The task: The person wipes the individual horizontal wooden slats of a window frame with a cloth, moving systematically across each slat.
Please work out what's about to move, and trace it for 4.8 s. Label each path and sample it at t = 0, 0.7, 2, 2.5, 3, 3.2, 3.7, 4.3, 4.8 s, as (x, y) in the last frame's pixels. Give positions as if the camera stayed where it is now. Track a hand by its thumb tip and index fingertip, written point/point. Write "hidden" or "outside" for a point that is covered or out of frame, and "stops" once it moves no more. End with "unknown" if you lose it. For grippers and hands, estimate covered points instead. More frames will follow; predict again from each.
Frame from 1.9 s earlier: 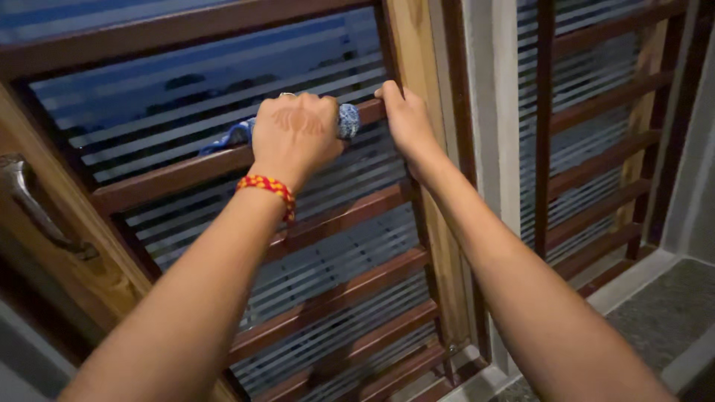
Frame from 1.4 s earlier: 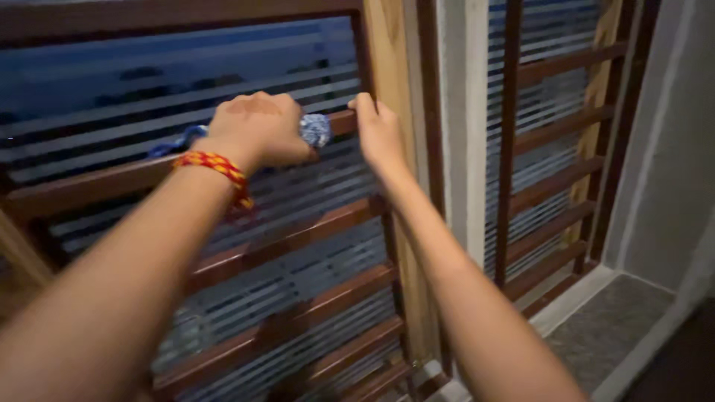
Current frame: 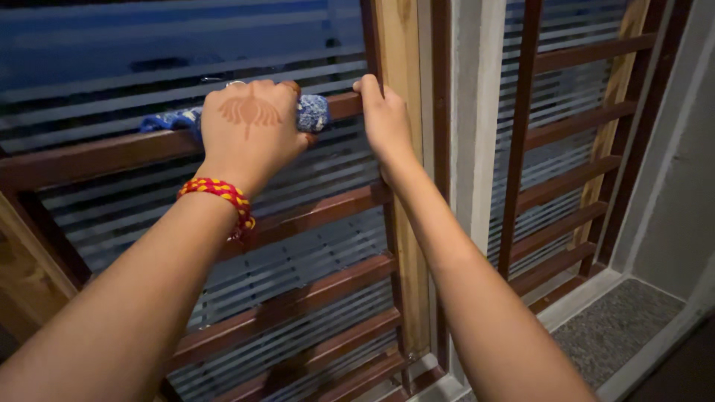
blue and white patterned cloth: (279, 115) (274, 122) (181, 142) (177, 134) (179, 139) (192, 139) (178, 156) (161, 178) (161, 149)
left hand: (313, 135)/(286, 106) (290, 134)/(286, 106) (201, 159)/(188, 125) (217, 166)/(184, 126) (212, 162)/(183, 126) (201, 164)/(174, 138) (195, 141)/(166, 148) (204, 169)/(200, 151) (213, 150)/(170, 149)
right hand: (367, 80)/(354, 93) (366, 81)/(355, 93) (367, 82)/(355, 96) (369, 80)/(357, 92) (364, 80)/(394, 71) (238, 92)/(252, 70) (181, 112)/(183, 102) (181, 107)/(212, 140) (182, 107)/(209, 140)

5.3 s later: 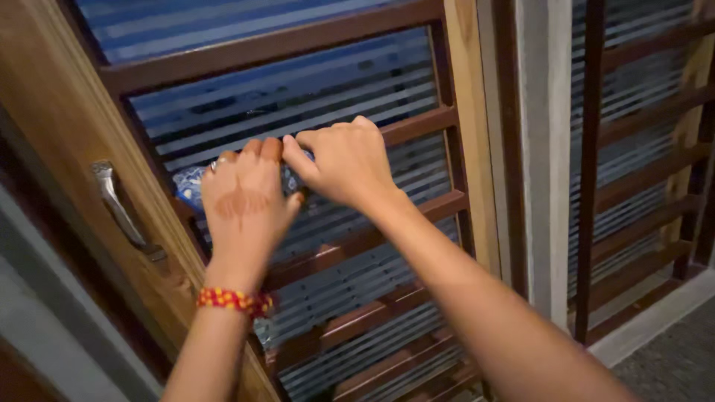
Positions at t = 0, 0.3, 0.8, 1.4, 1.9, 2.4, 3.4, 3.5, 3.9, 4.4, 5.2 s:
blue and white patterned cloth: (235, 176) (240, 167) (248, 55) outside (390, 18) (289, 25) (406, 37) (409, 34) (274, 51) (319, 149) (363, 144)
left hand: (298, 192)/(277, 145) (272, 177)/(267, 133) outside (192, 36)/(184, 36) (203, 34)/(201, 74) (212, 41)/(204, 66) (212, 39)/(209, 67) (209, 36)/(208, 65) (215, 31)/(200, 30) (264, 145)/(254, 164) (251, 137)/(254, 170)
right hand: (288, 139)/(308, 155) (286, 172)/(286, 138) (231, 50)/outside (222, 18)/outside (357, 25)/(371, 10) (264, 62)/(248, 17) (423, 56)/(395, 14) (435, 49)/(395, 9) (273, 74)/(217, 21) (282, 158)/(272, 129) (350, 123)/(351, 113)

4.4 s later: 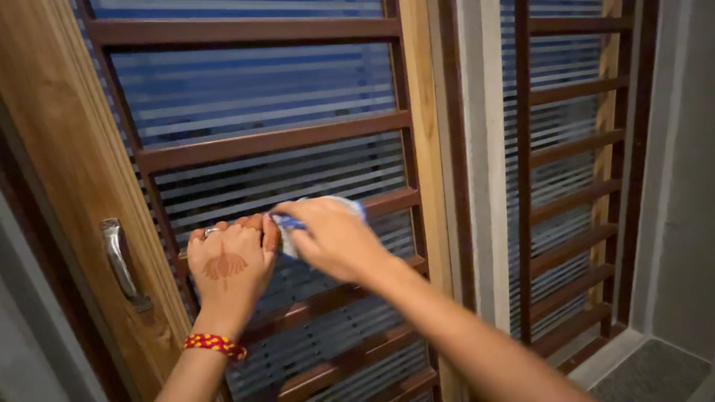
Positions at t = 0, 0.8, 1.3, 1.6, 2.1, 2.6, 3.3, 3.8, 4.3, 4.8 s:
blue and white patterned cloth: (318, 223) (352, 217) (340, 219) (324, 228) (339, 217) (318, 224) (324, 228) (343, 228) (298, 226) (357, 213)
left hand: (270, 219)/(258, 234) (260, 212)/(258, 239) (257, 215)/(255, 242) (258, 214)/(255, 243) (255, 211)/(251, 241) (249, 213)/(248, 242) (248, 219)/(238, 248) (250, 219)/(241, 250) (248, 221)/(242, 247) (262, 223)/(255, 241)
right hand: (289, 231)/(279, 206) (341, 200)/(341, 191) (316, 221)/(325, 216) (307, 213)/(317, 215) (318, 219)/(327, 220) (299, 214)/(310, 224) (298, 237)/(293, 219) (330, 204)/(334, 214) (264, 217)/(279, 230) (359, 193)/(368, 206)

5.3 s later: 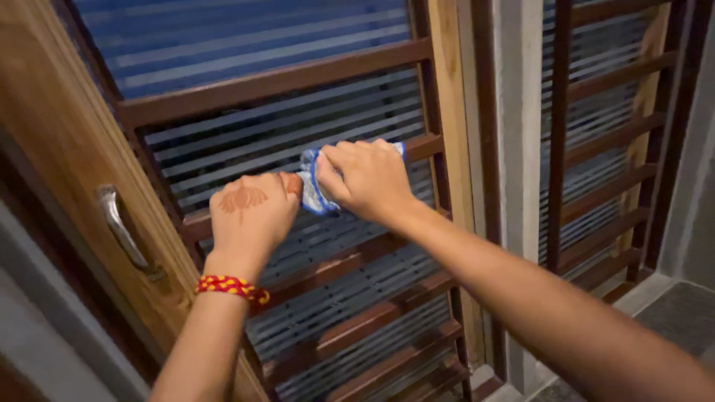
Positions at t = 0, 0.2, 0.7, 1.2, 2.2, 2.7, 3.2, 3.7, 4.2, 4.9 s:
blue and white patterned cloth: (333, 179) (372, 167) (348, 178) (367, 166) (355, 150) (330, 157) (403, 167) (376, 170) (268, 202) (361, 177)
left hand: (290, 174)/(280, 196) (288, 177)/(279, 199) (298, 170)/(276, 189) (293, 171)/(276, 193) (331, 129)/(322, 123) (305, 154)/(300, 119) (405, 175)/(423, 143) (385, 170)/(390, 144) (282, 204)/(269, 192) (394, 177)/(380, 137)
right hand: (318, 164)/(332, 171) (375, 142)/(388, 157) (329, 167)/(336, 162) (344, 152)/(352, 150) (363, 102)/(360, 99) (460, 43)/(480, 35) (446, 72)/(423, 126) (449, 68)/(432, 118) (439, 75)/(426, 123) (442, 74)/(426, 122)

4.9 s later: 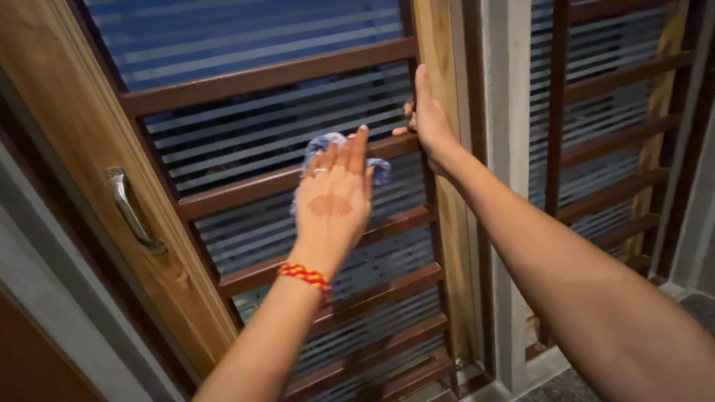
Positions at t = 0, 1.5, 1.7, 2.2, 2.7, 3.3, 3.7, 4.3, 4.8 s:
blue and white patterned cloth: (338, 165) (333, 163) (297, 165) (366, 152) (380, 141) (327, 156) (307, 163) (338, 153) (270, 178)
left hand: (370, 166)/(358, 129) (325, 144)/(308, 164) (287, 146)/(270, 163) (369, 134)/(342, 151) (376, 129)/(361, 145) (322, 138)/(309, 150) (300, 143)/(289, 159) (375, 128)/(354, 152) (281, 154)/(256, 175)

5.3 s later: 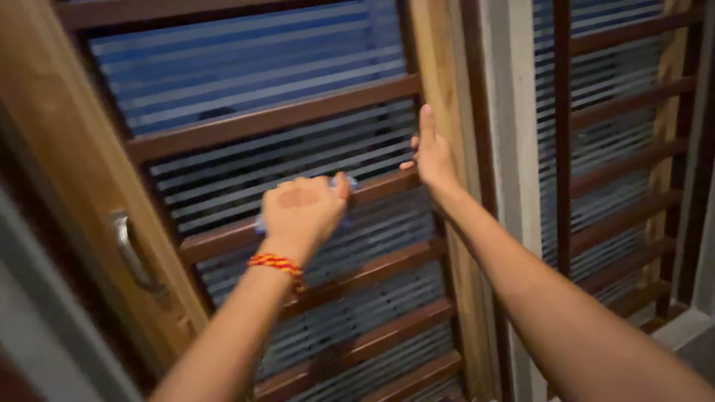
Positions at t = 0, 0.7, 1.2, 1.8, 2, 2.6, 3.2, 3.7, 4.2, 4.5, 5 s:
blue and white patterned cloth: (316, 203) (378, 180) (303, 205) (310, 201) (365, 178) (285, 208) (327, 196) (357, 191) (280, 214) (305, 201) (375, 185)
left hand: (341, 177)/(322, 201) (391, 161)/(366, 178) (308, 183)/(285, 202) (333, 175)/(317, 191) (384, 164)/(373, 179) (290, 190)/(274, 207) (348, 176)/(341, 187) (365, 162)/(340, 184) (288, 189)/(273, 206) (315, 174)/(293, 190) (399, 154)/(386, 170)

